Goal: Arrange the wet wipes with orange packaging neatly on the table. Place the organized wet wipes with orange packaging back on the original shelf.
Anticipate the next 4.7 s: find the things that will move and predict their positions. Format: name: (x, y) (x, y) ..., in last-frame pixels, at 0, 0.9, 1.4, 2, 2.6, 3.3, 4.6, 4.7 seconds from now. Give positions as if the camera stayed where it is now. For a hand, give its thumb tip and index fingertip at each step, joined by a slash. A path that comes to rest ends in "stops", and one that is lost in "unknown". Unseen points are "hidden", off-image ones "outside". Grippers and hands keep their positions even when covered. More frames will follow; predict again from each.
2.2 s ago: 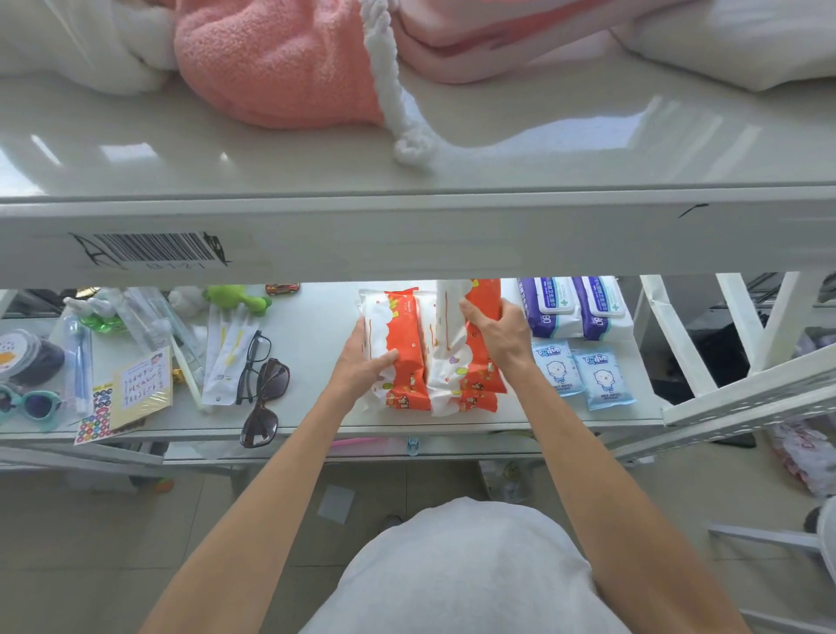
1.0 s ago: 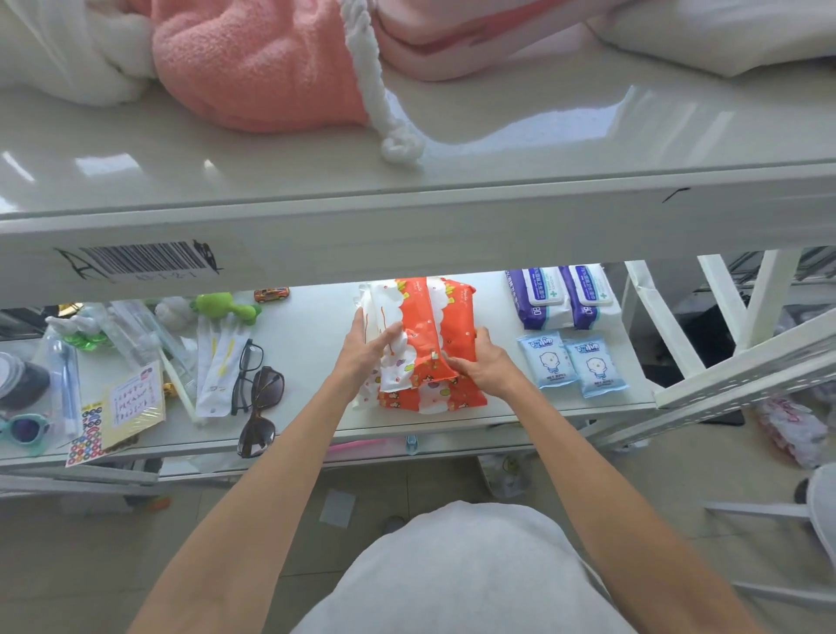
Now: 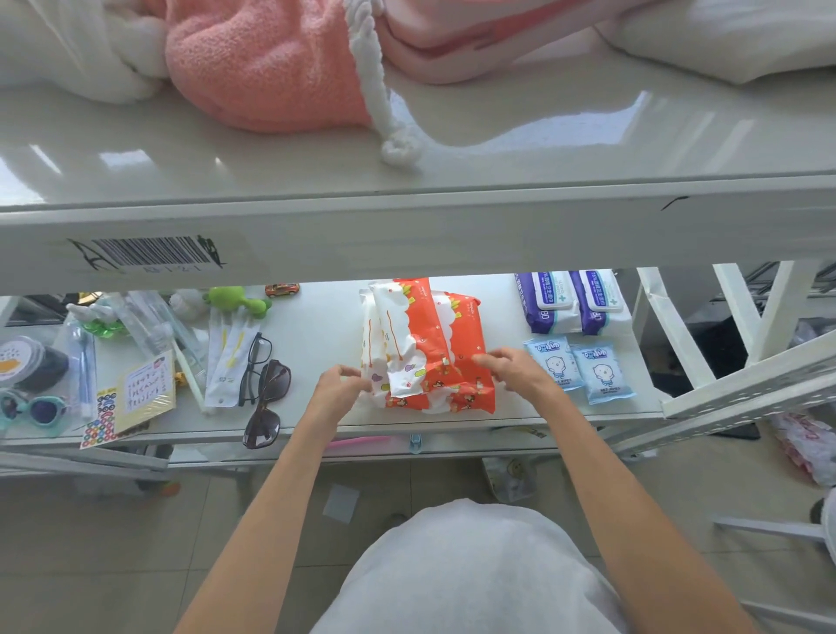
orange and white wet wipe packs: (408, 337) (392, 341) (392, 340) (391, 343) (404, 361) outside outside outside
orange and white wet wipe packs: (461, 350) (457, 351) (453, 349) (451, 350) (471, 367) (298, 631) outside outside
left hand: (368, 385)/(360, 378) (420, 352)/(355, 310) (423, 333)/(403, 295) (380, 316)/(353, 300) (416, 351)/(406, 354) outside outside outside
right hand: (470, 357)/(480, 361) (478, 330)/(487, 324) (457, 331)/(479, 302) (481, 325)/(493, 316) (442, 354)/(445, 357) (274, 613)/(274, 608) outside outside

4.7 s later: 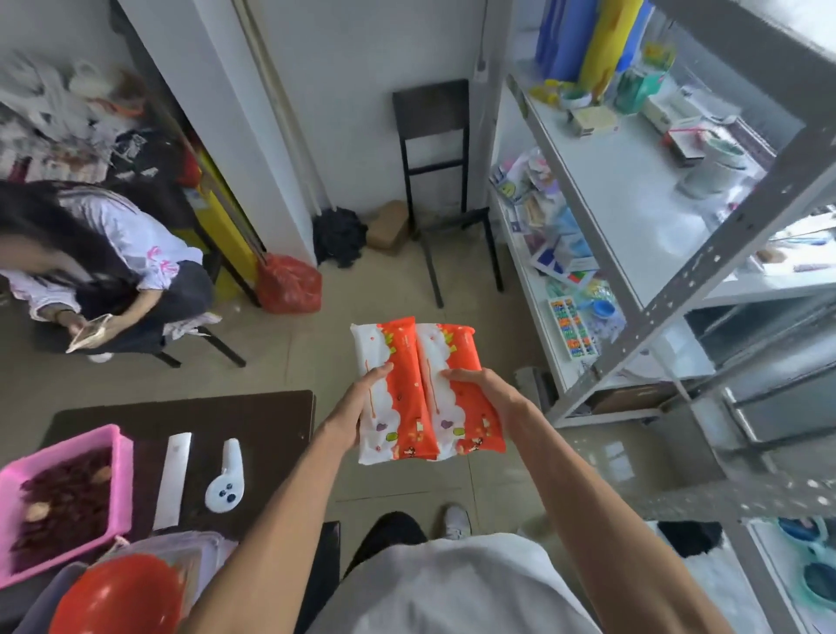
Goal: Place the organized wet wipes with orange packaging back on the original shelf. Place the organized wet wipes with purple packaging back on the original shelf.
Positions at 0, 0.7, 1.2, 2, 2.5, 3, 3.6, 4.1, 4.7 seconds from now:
orange and white wet wipe packs: (395, 390) (413, 203) (537, 141) (598, 149) (606, 143) stops
orange and white wet wipe packs: (461, 390) (457, 206) (570, 163) (612, 179) (621, 172) stops
left hand: (398, 367)/(404, 373) (415, 178)/(423, 196) (551, 118)/(551, 134) (622, 125)/(615, 141) (624, 131)/(633, 127) (534, 252)/(545, 269) (492, 370)/(513, 400) (513, 553)/(539, 585) outside
right hand: (439, 380)/(439, 384) (444, 190)/(453, 197) (569, 143)/(570, 158) (632, 158)/(646, 187) (626, 184)/(629, 197) (483, 283)/(482, 302) (415, 387)/(405, 419) (424, 575)/(416, 613) outside

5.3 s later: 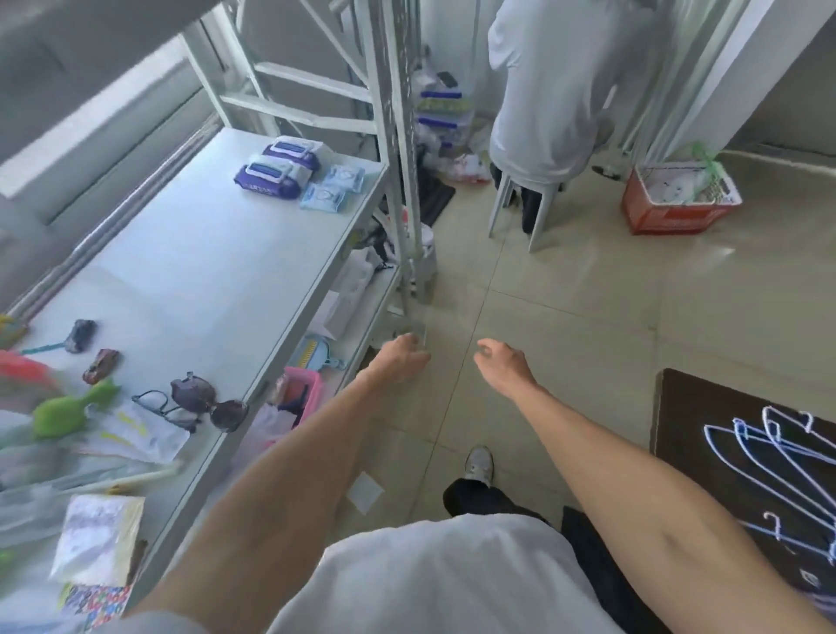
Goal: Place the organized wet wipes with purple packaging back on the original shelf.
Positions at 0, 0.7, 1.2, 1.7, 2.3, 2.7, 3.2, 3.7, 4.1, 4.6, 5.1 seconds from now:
purple and white wet wipe pack: (272, 177) (272, 177) (272, 177) (269, 175) (263, 236) (358, 341) (449, 506) outside outside outside hidden
purple and white wet wipe pack: (298, 156) (298, 156) (298, 156) (294, 157) (279, 195) (328, 304) (396, 463) outside outside outside hidden
left hand: (429, 354)/(416, 344) (347, 251)/(350, 256) (293, 191)/(295, 217) (266, 164)/(271, 180) (275, 212)/(262, 242) (372, 310)/(342, 345) (438, 506)/(435, 532) outside outside outside unknown
right hand: (479, 356)/(477, 347) (396, 239)/(392, 238) (339, 161)/(335, 159) (288, 145)/(307, 152) (278, 184)/(271, 199) (337, 299)/(339, 312) (411, 467)/(414, 477) outside outside outside unknown

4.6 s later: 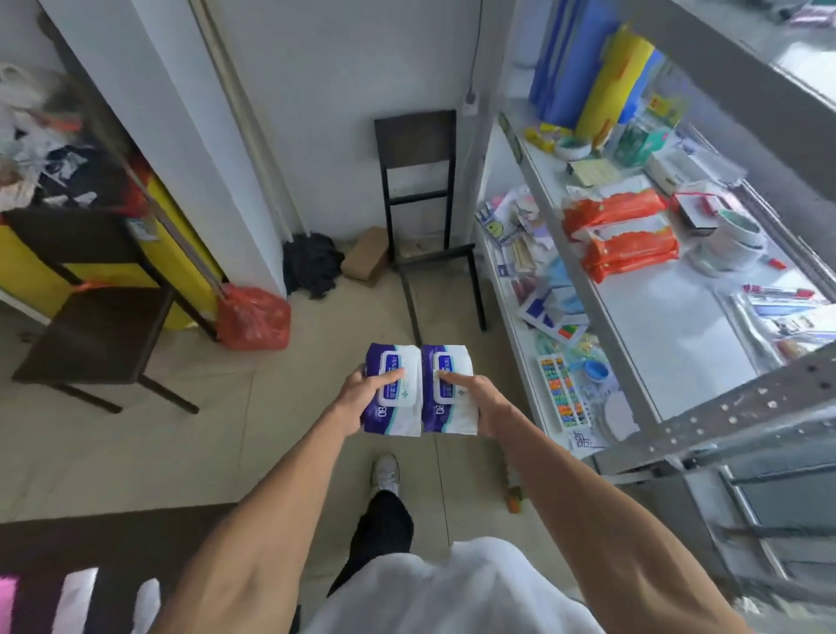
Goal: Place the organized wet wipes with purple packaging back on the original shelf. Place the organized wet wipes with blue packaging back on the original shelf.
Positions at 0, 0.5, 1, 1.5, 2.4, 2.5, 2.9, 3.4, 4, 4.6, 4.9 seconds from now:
purple and white wet wipe pack: (393, 390) (428, 275) (585, 265) (649, 287) (644, 279) stops
purple and white wet wipe pack: (448, 390) (471, 273) (616, 297) (666, 320) stops
left hand: (407, 378)/(394, 373) (437, 261)/(439, 269) (604, 255)/(607, 262) (655, 278)/(662, 261) (663, 314)/(674, 324) (657, 332)/(656, 344) (585, 431)/(587, 441) outside outside unknown
right hand: (435, 383)/(436, 388) (468, 263)/(456, 262) (624, 282)/(611, 277) (685, 299)/(672, 314) (679, 349)/(682, 354) (660, 367)/(660, 366) (525, 496)/(524, 499) outside outside unknown

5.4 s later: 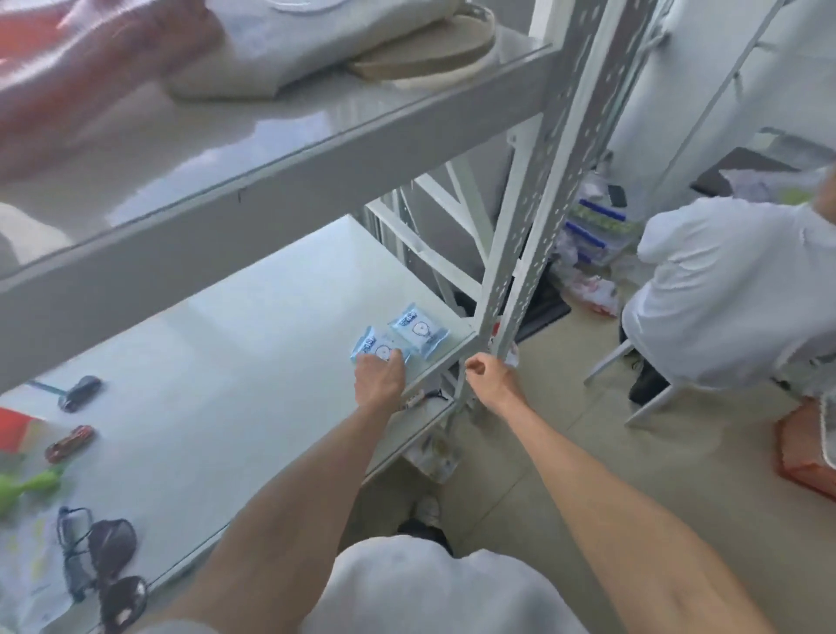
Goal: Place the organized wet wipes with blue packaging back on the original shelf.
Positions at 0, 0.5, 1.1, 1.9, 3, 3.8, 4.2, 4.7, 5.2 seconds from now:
small light blue wet wipe pack: (376, 348) (380, 350) (339, 440) outside hidden hidden outside outside outside
small light blue wet wipe pack: (419, 329) (412, 327) (363, 403) outside hidden outside outside outside outside
left hand: (394, 351)/(373, 365) (386, 338)/(362, 360) (353, 425)/(339, 426) outside unknown
right hand: (469, 372)/(464, 370) (408, 333)/(418, 319) (360, 418)/(353, 411) outside unknown

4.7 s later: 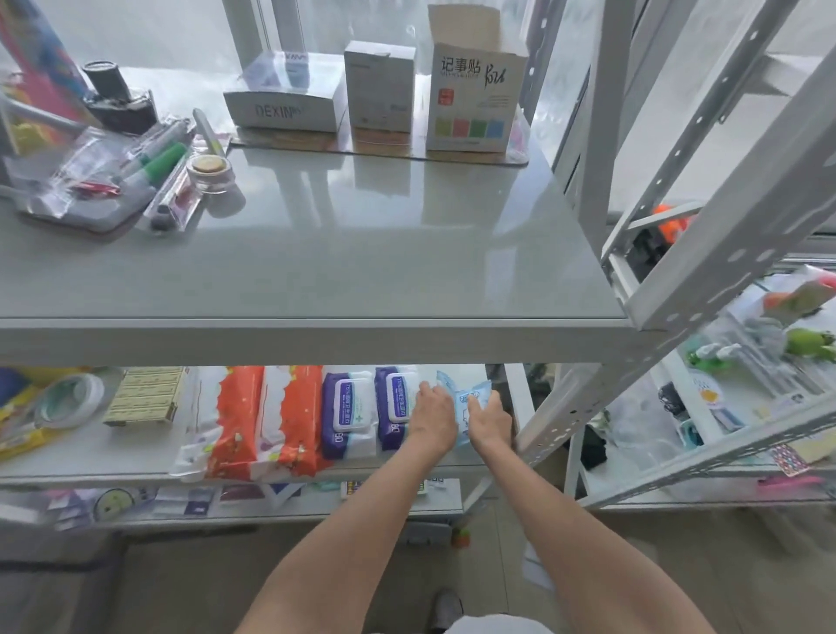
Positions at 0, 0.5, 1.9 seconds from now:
left hand: (438, 410)/(437, 400) (439, 423)/(419, 387) (422, 441)/(419, 404)
right hand: (475, 399)/(483, 405) (462, 399)/(505, 384) (454, 407)/(473, 381)

